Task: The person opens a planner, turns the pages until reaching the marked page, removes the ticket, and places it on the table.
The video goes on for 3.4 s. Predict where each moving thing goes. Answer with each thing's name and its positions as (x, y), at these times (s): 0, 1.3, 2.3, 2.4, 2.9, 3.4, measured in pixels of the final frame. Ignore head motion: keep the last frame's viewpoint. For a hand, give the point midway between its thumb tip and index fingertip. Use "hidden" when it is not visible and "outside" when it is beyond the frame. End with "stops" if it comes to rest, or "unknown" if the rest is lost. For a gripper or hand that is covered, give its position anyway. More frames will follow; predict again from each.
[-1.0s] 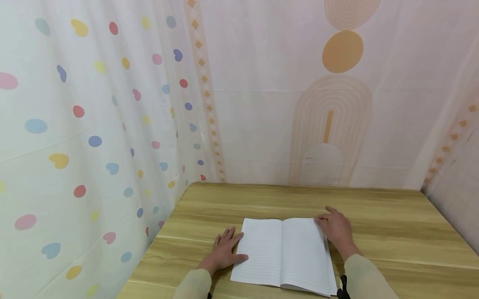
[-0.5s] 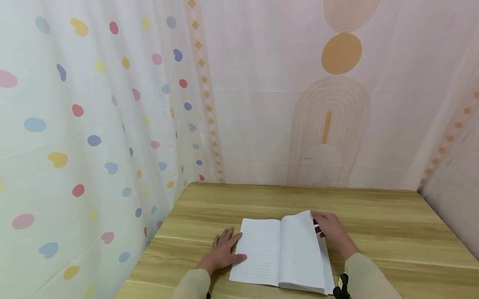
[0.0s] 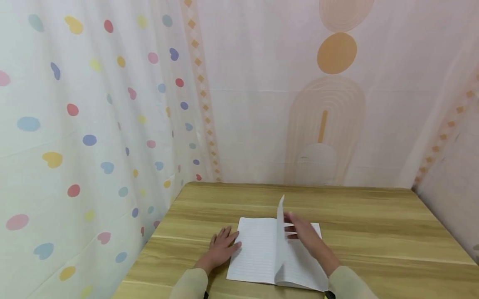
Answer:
right hand: (274, 214) (279, 234) (298, 228) (297, 228) (298, 225) (300, 222)

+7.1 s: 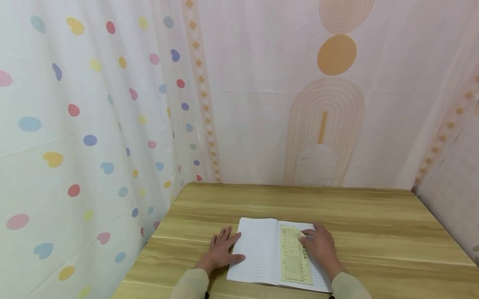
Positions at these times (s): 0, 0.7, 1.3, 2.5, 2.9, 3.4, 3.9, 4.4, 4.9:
pale yellow paper ticket: (296, 255) (315, 247) (349, 250) (358, 253) stops
left hand: (232, 243) (232, 242) (232, 242) (228, 228) (228, 229) stops
right hand: (290, 234) (310, 223) (339, 223) (316, 225) (303, 235) (300, 242) stops

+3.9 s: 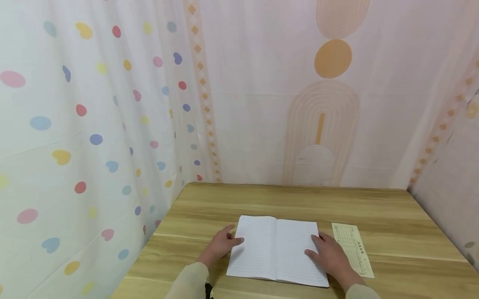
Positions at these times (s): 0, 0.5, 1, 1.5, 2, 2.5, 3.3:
lined notebook with light blue cover: (277, 250) (277, 250) (276, 250) (276, 248) (278, 248) (291, 249) (299, 251)
left hand: (228, 231) (228, 231) (227, 230) (225, 227) (229, 220) (253, 217) (275, 259)

